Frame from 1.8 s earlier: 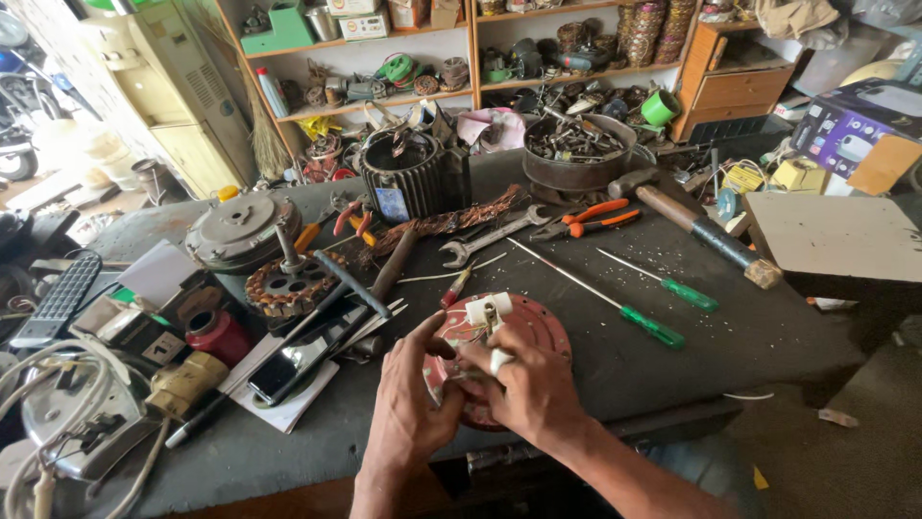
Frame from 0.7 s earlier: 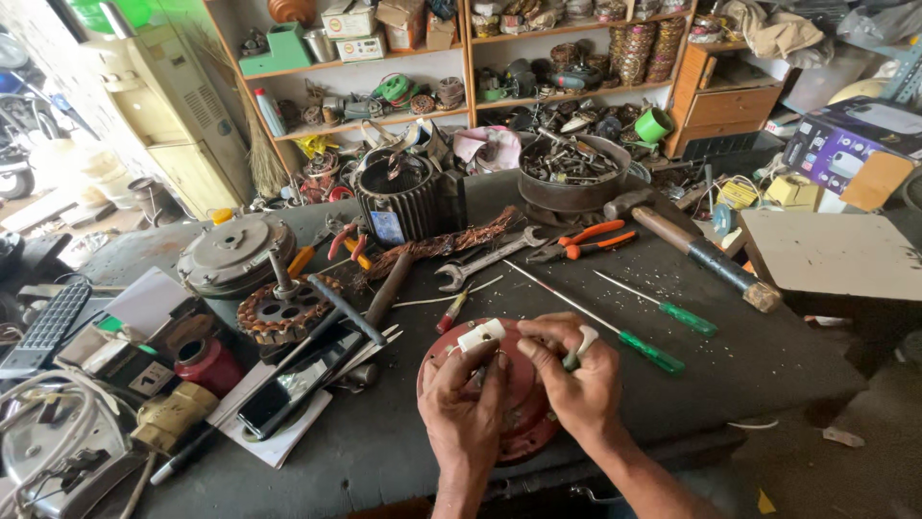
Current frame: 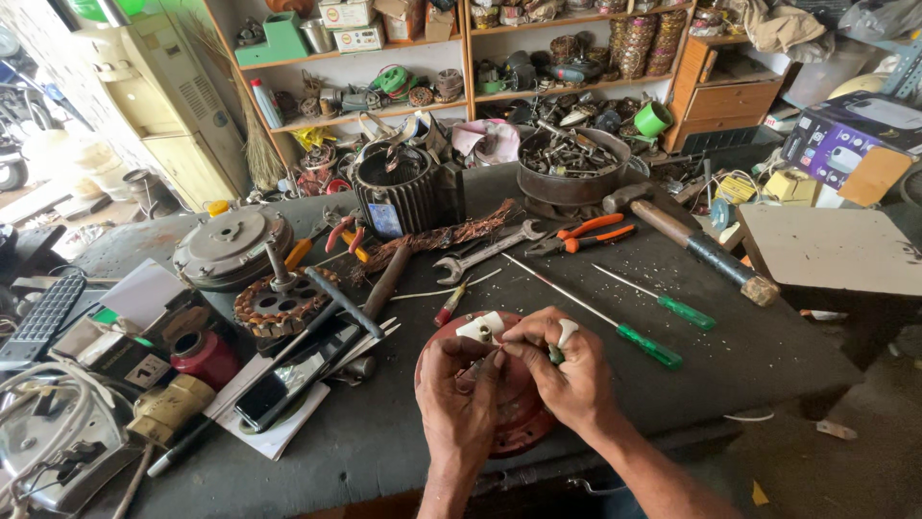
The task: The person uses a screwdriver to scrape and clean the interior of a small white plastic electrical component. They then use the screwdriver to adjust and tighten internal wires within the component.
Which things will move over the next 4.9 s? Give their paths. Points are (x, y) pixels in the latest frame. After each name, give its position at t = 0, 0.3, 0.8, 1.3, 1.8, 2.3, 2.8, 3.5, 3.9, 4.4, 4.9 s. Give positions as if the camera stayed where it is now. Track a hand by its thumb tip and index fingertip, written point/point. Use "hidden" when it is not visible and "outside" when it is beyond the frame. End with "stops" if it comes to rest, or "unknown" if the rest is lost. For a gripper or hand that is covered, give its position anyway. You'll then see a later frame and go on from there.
small dark green tester screwdriver: (555, 353) (554, 347) (566, 344) (569, 401) (569, 385) (567, 385) (561, 387) (563, 385) stops
left hand: (498, 355)/(482, 348) (497, 357)/(476, 339) (487, 362)/(486, 351) (485, 368)/(481, 365) (487, 364)/(483, 354) (492, 377)/(488, 372) (490, 376)/(487, 372) (491, 374)/(488, 372) (495, 370)/(490, 369) stops
right hand: (508, 346)/(508, 337) (507, 354)/(502, 342) (547, 358)/(534, 331) (558, 402)/(556, 375) (560, 388)/(556, 363) (559, 393)/(554, 369) (555, 394)/(551, 369) (557, 391)/(552, 369) (557, 372)/(551, 356) (556, 376)/(549, 360) (555, 383)/(551, 363)

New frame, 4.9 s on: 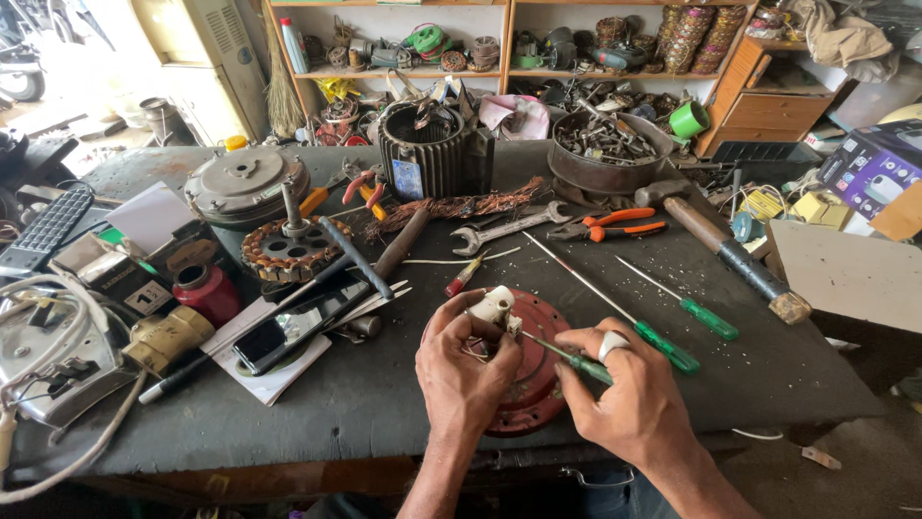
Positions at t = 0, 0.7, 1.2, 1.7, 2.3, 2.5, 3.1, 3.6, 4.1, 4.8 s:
small dark green tester screwdriver: (573, 360) (576, 353) (574, 351) (573, 354) (570, 351) (571, 352) (573, 351) (545, 333) (539, 332) (618, 327)
left hand: (508, 336)/(501, 336) (512, 331)/(504, 335) (514, 329)/(504, 333) (511, 331)/(504, 334) (510, 331)/(502, 330) (511, 330)/(502, 330) (512, 332)/(504, 332) (514, 333)/(505, 329) (510, 335)/(500, 329) (512, 361)/(481, 312)
right hand: (567, 365)/(565, 343) (563, 356)/(568, 342) (562, 354)/(566, 339) (563, 357)/(564, 341) (560, 357)/(556, 335) (559, 357)/(560, 337) (558, 356)/(561, 340) (571, 361)/(557, 336) (555, 352)/(549, 339) (598, 330)/(602, 302)

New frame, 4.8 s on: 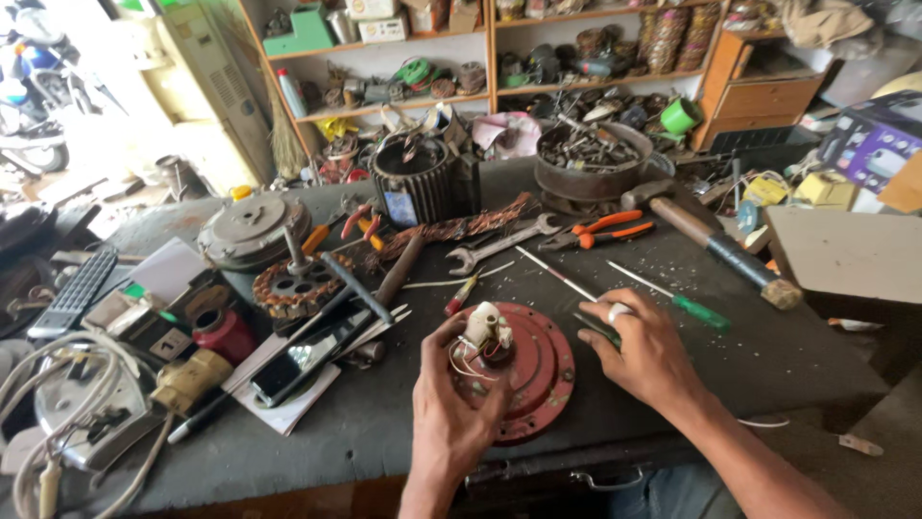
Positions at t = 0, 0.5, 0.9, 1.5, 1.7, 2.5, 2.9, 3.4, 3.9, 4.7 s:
small dark green tester screwdriver: (599, 330) (618, 342) stops
left hand: (501, 373)/(468, 330) (462, 395)/(463, 383) (471, 402)/(466, 382) (486, 383)/(481, 362) (494, 383)/(492, 366) (470, 365)/(466, 343) (498, 397)/(500, 379) (512, 388)/(514, 368) (503, 384)/(507, 364) (499, 373)/(502, 356)
right hand: (585, 335)/(586, 309) (493, 381)/(490, 361) (509, 382)/(506, 366) (498, 340)/(502, 333) (483, 349)/(486, 341) (524, 370)/(513, 345) (535, 363)/(541, 356) (527, 370)/(525, 368) (521, 369)/(523, 368) (527, 357)/(520, 345)

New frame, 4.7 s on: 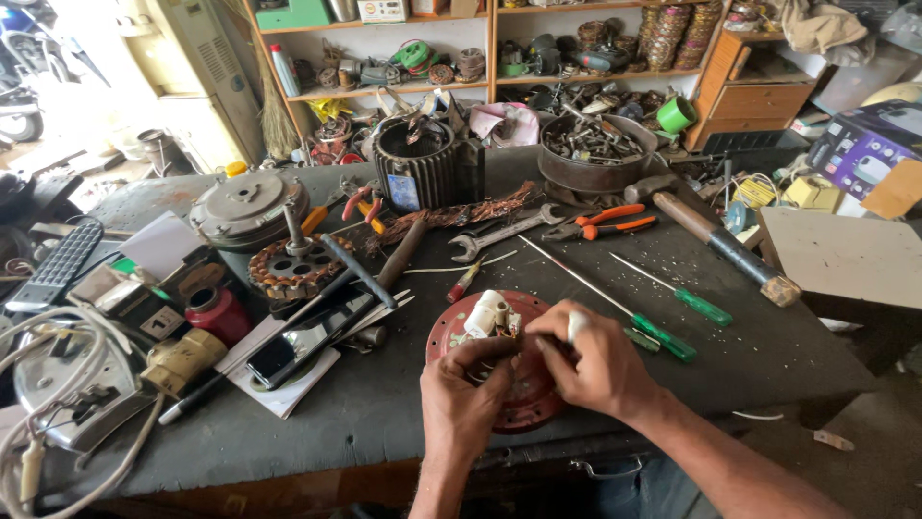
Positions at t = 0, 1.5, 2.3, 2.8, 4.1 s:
left hand: (511, 360)/(514, 343) (520, 362)/(521, 347) (522, 361)/(522, 347) (521, 361)/(521, 346) (512, 382)/(506, 353)
right hand: (540, 344)/(534, 332) (545, 360)/(539, 347) (548, 347)/(542, 342) (551, 351)/(545, 344) (528, 365)/(528, 352)

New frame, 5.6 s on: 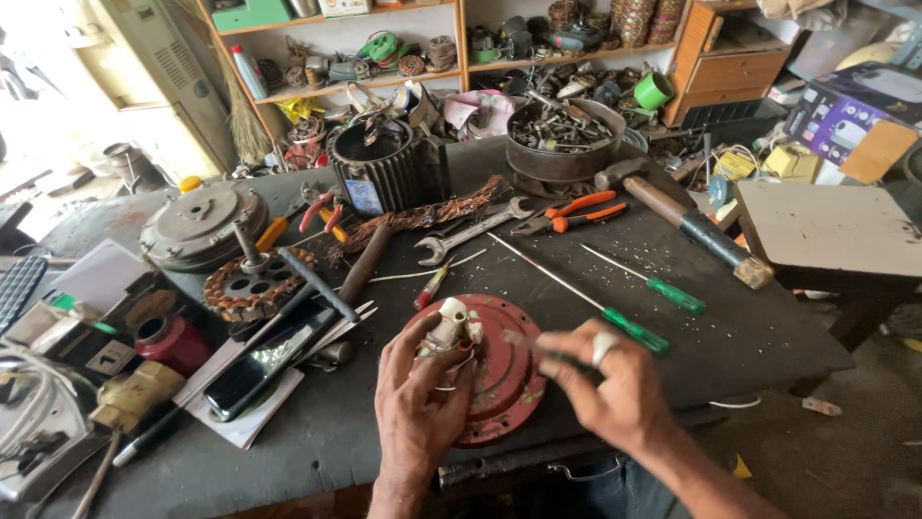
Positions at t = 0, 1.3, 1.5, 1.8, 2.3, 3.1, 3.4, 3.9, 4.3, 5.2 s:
small dark green tester screwdriver: (562, 359) (535, 371) stops
right hand: (551, 358)/(549, 336) (527, 370)/(525, 354) (526, 370)/(524, 354) (525, 369)/(524, 355) (523, 370)/(525, 352) (524, 370)/(521, 355) (527, 370)/(524, 355) stops

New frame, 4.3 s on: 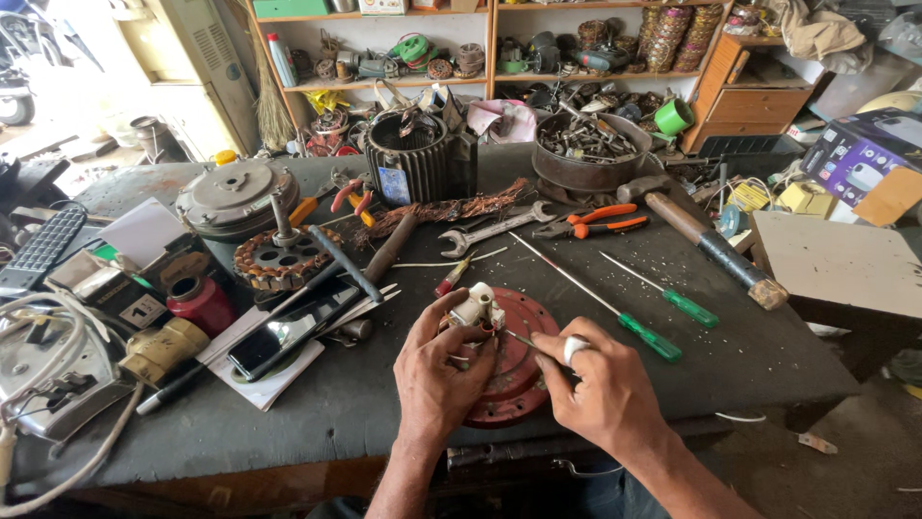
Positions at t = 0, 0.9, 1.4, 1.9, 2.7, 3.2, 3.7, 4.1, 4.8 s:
small dark green tester screwdriver: (550, 356) (552, 355) (554, 346) (554, 347) (551, 354) (549, 352) (548, 348) (546, 342) (536, 338)

